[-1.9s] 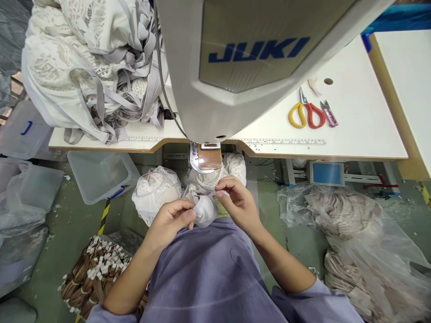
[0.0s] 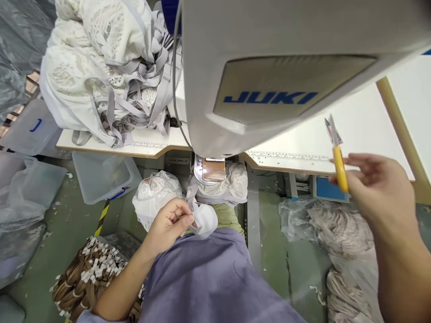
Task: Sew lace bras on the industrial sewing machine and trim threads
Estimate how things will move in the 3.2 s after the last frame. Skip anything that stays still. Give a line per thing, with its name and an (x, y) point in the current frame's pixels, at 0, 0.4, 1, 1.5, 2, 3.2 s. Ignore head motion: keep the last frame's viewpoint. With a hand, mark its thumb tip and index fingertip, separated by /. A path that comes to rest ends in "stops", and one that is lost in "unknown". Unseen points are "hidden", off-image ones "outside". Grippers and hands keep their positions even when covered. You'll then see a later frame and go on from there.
scissors with red and yellow handles: (337, 157) (253, 236) (238, 233) (246, 240) (250, 241) (247, 244)
white lace bra with gray straps: (202, 217) (205, 222) (202, 223) (206, 239) (208, 239) (206, 244)
left hand: (192, 215)/(187, 216) (196, 219)/(192, 218) (192, 222)/(184, 221) (192, 238)/(178, 233) (192, 237)/(180, 233) (190, 241)/(176, 235)
right hand: (331, 164)/(338, 154) (254, 247)/(241, 227) (249, 242)/(235, 224) (253, 246)/(234, 228) (256, 251)/(236, 232) (248, 255)/(232, 236)

